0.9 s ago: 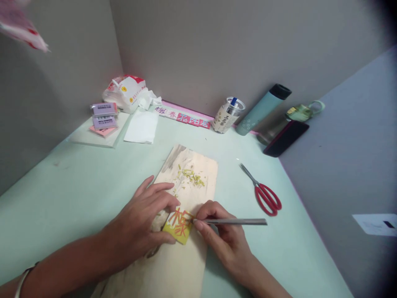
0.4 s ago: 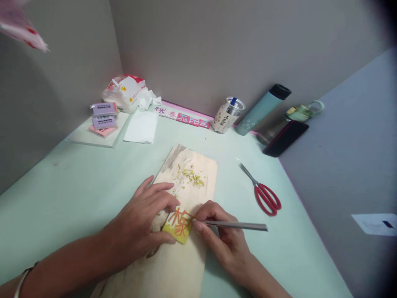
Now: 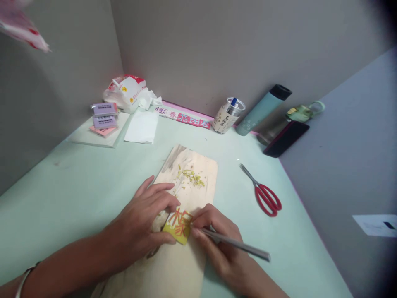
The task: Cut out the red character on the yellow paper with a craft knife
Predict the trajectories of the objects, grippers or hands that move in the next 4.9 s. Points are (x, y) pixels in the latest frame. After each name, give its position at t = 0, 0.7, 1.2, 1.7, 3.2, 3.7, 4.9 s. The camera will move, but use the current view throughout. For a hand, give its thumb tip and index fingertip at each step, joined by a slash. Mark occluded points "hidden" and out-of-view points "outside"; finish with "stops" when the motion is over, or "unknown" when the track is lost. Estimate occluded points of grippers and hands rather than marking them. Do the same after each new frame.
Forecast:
silver craft knife: (228, 241) (212, 266) (234, 259) (228, 259) (222, 261) (224, 251) (224, 235)
left hand: (169, 232)/(171, 217) (168, 230)/(171, 217) (172, 234)/(173, 218) (170, 234)/(174, 219) (172, 231)/(174, 218) (172, 235)/(173, 219) (176, 246)/(176, 219)
right hand: (196, 229)/(195, 238) (193, 243)/(184, 245) (200, 233)/(194, 242) (196, 231)/(191, 240) (195, 233)/(190, 245) (194, 232)/(193, 244) (192, 227)/(197, 242)

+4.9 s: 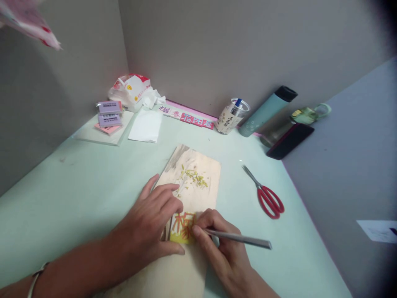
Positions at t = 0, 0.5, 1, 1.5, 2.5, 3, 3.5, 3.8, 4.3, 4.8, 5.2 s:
silver craft knife: (228, 236) (227, 231) (227, 252) (226, 262) (221, 267) (213, 268) (216, 267) (224, 263) (202, 271) (221, 264) (225, 236)
left hand: (178, 245)/(180, 218) (169, 245)/(188, 211) (179, 248)/(181, 220) (169, 239)/(181, 218) (165, 238)/(179, 220) (170, 243)/(172, 221) (168, 239)/(171, 223) (172, 237)/(175, 226) (168, 230)/(174, 226) (175, 236)/(187, 210) (176, 243)/(185, 215)
right hand: (196, 227)/(201, 242) (196, 226)/(201, 242) (193, 237)/(195, 250) (193, 240)/(193, 253) (196, 239)/(190, 254) (193, 240)/(187, 252) (194, 236)/(186, 250) (193, 238)/(190, 252) (186, 239)/(185, 254) (191, 237)/(191, 252) (193, 232)/(194, 242)

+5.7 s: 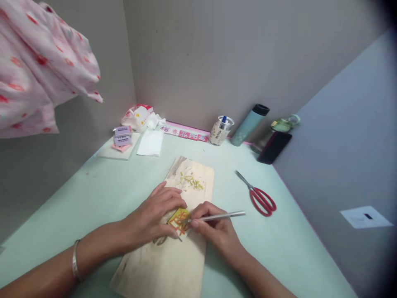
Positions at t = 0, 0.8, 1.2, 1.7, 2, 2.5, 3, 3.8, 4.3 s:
silver craft knife: (216, 217) (223, 229) (222, 238) (221, 239) (219, 239) (211, 232) (217, 229) (220, 225) (223, 227)
yellow square with red character: (180, 221) (193, 216) (190, 216) (190, 218) (193, 213) (189, 207) stops
left hand: (178, 235)/(185, 213) (183, 220)/(180, 218) (185, 220)/(179, 215) (182, 214)/(179, 215) (181, 210)/(181, 216) (179, 205)/(180, 212) stops
right hand: (193, 216)/(195, 221) (195, 216)/(209, 215) (194, 220)/(207, 223) (193, 221)/(207, 227) (195, 218)/(208, 226) (192, 212)/(203, 220) (190, 211)/(205, 215) (193, 212)/(206, 213) (196, 210)/(209, 213)

